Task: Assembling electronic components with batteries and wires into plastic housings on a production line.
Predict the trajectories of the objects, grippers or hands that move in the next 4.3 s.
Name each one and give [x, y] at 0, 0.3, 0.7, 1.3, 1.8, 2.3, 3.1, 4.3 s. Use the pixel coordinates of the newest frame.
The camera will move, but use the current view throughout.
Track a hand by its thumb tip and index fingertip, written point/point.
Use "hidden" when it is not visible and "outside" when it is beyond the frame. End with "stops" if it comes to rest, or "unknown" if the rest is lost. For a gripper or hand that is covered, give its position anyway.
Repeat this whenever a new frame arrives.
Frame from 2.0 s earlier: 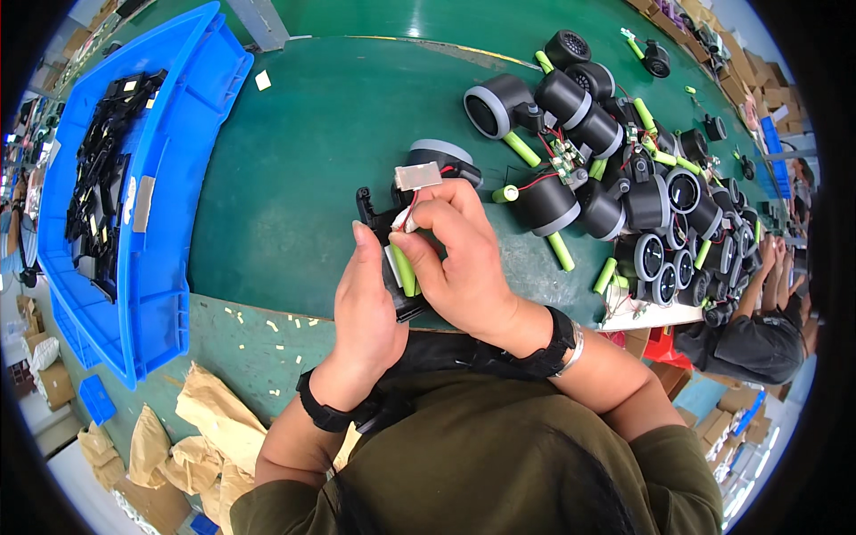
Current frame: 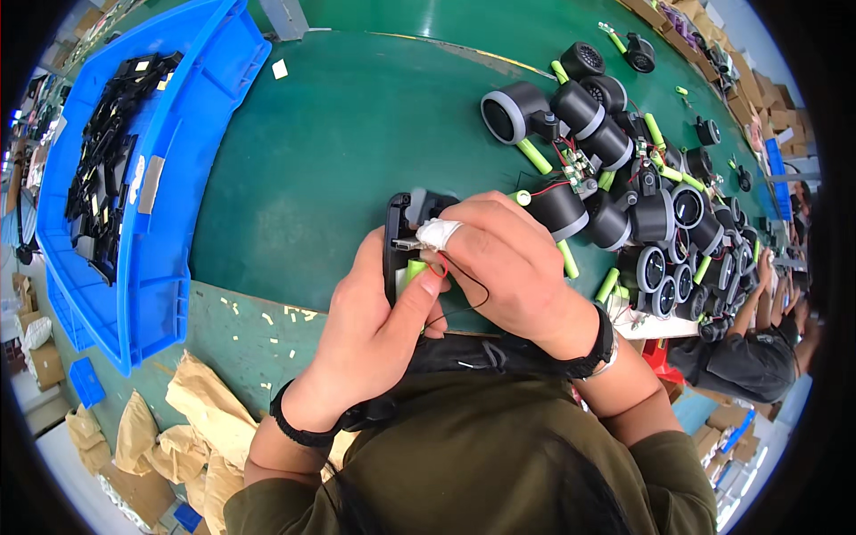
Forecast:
black plastic handle housing: [400, 247] [407, 251] [402, 250] [410, 255] [412, 256] [411, 258] [409, 250] [430, 253]
black fan head with wired board and green battery: [433, 221] [437, 233] [432, 234] [438, 237] [438, 240] [439, 241] [442, 235] [449, 243]
left hand: [429, 266]/[420, 245] [436, 276]/[432, 249] [431, 278]/[426, 244] [438, 287]/[426, 245] [439, 294]/[427, 245] [440, 295]/[424, 241] [437, 288]/[421, 233] [439, 298]/[431, 232]
right hand: [442, 259]/[439, 238] [443, 263]/[445, 242] [440, 265]/[449, 241] [451, 282]/[456, 240] [454, 288]/[458, 248] [454, 285]/[459, 247] [458, 258]/[463, 231] [471, 298]/[481, 269]

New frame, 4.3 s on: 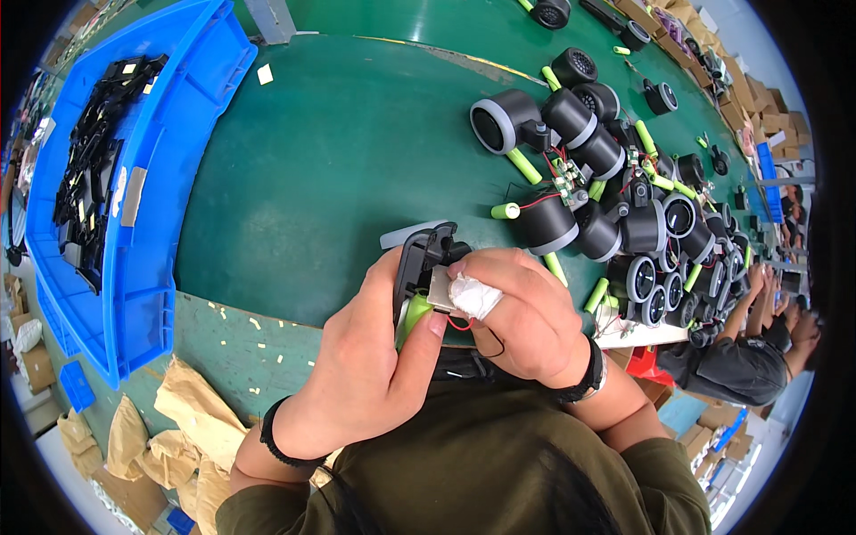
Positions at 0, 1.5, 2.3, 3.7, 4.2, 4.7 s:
black plastic handle housing: [415, 270] [421, 267] [419, 268] [427, 278] [440, 290] [440, 289]
black fan head with wired board and green battery: [433, 259] [431, 264] [438, 264] [452, 279] [456, 284] [453, 278]
left hand: [423, 315]/[415, 248] [436, 316]/[408, 249] [442, 305]/[437, 263] [433, 320]/[433, 257] [440, 336]/[439, 263] [448, 339]/[438, 270]
right hand: [456, 316]/[467, 288] [458, 308]/[458, 273] [456, 285]/[464, 274] [463, 322]/[480, 290] [472, 344]/[487, 315] [471, 334]/[483, 305]

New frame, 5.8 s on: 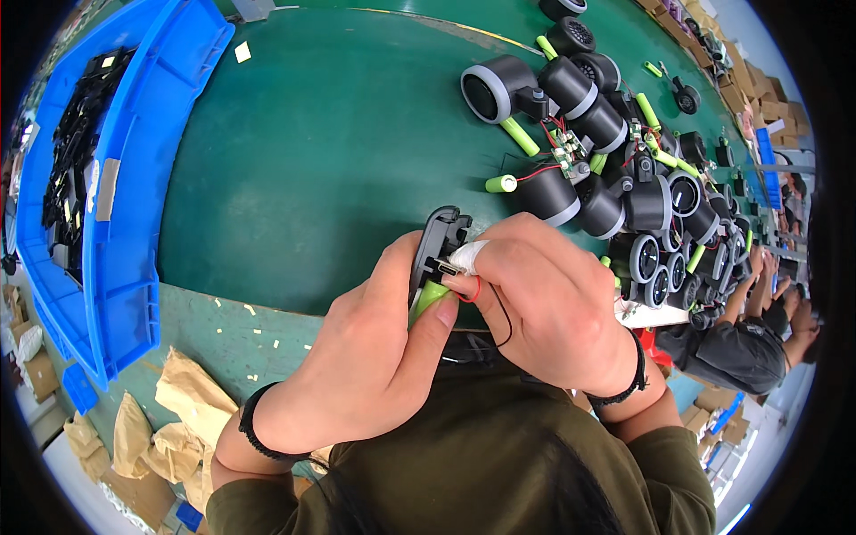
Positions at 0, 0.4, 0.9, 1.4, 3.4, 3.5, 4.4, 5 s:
black plastic handle housing: [432, 254] [432, 248] [438, 244] [392, 7] outside stops
black fan head with wired board and green battery: [449, 259] [446, 259] [442, 257] [431, 51] outside stops
black fan head with wired board and green battery: [563, 5] [563, 5] [563, 5] [563, 5] [445, 162] [445, 156] [598, 275] [605, 279]
black fan head with wired board and green battery: hidden hidden hidden hidden [752, 162] [755, 178] hidden [694, 198]
left hand: [431, 304]/[432, 240] [433, 304]/[423, 231] [436, 306]/[425, 237] [400, 24]/[408, 28] [445, 219]/[454, 144] [442, 212]/[447, 131] [577, 317]/[617, 272] [106, 180]/[94, 181]
right hand: [460, 283]/[471, 272] [455, 275]/[472, 267] [467, 268]/[482, 263] [547, 222]/[563, 155] [739, 192]/[742, 135] [743, 210]/[749, 155] [697, 172]/[704, 139] [679, 236]/[690, 197]

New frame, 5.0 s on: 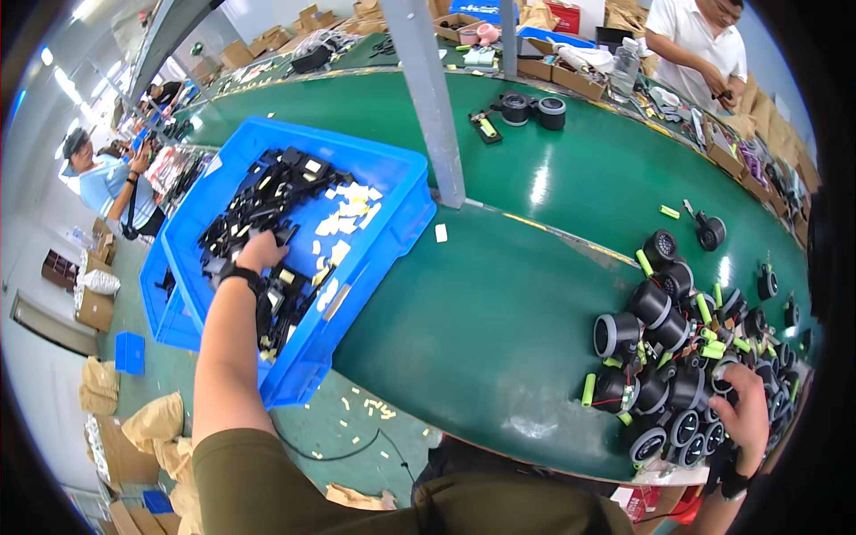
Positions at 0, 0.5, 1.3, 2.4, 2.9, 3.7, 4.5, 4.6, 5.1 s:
black plastic handle housing: [278, 238] [368, 287] hidden [581, 336] [562, 329] [499, 299] [452, 366] [458, 369] [500, 373]
black fan head with wired board and green battery: [710, 231] [710, 231] [710, 231] [710, 231] [710, 231] [586, 242] [592, 305] [592, 305] [577, 321]
left hand: [284, 255]/[270, 248] [385, 319]/[384, 263] [576, 433]/[581, 384] [555, 414]/[562, 346] [553, 333]/[564, 325] [481, 307]/[500, 286] [433, 372]/[453, 354] [441, 373]/[461, 356] [485, 377]/[505, 365]
right hand: [712, 410]/[726, 378] [663, 444]/[679, 420] [613, 494]/[610, 487] [586, 419]/[595, 410] [727, 263]/[730, 260] [605, 262]/[589, 208] [550, 401]/[550, 383] [532, 403]/[540, 389] [511, 392]/[531, 368]

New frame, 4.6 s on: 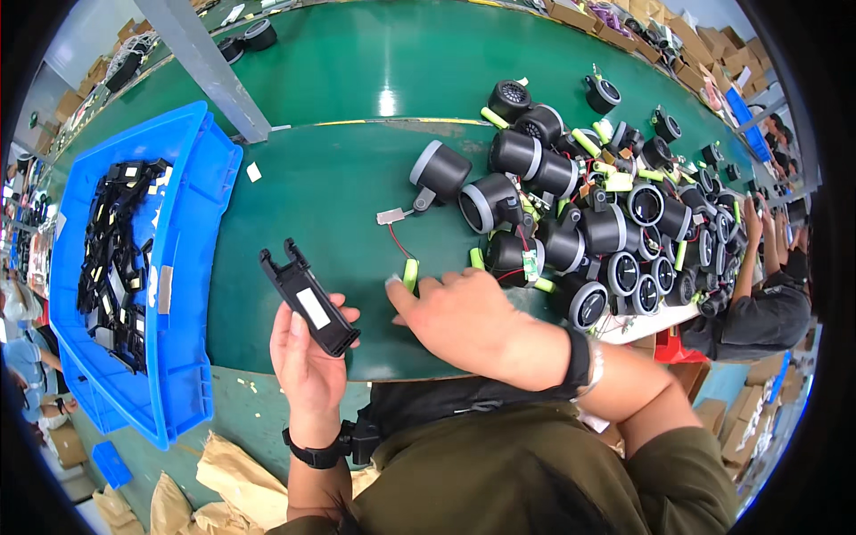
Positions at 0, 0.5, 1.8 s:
black plastic handle housing: [310, 302] [363, 288] [377, 297]
black fan head with wired board and green battery: [439, 173] [425, 194] [424, 232]
left hand: [291, 315]/[310, 287] [346, 299]/[367, 277] [393, 310]/[390, 302]
right hand: [420, 308]/[420, 288] [385, 304]/[396, 268] [420, 270]/[423, 260]

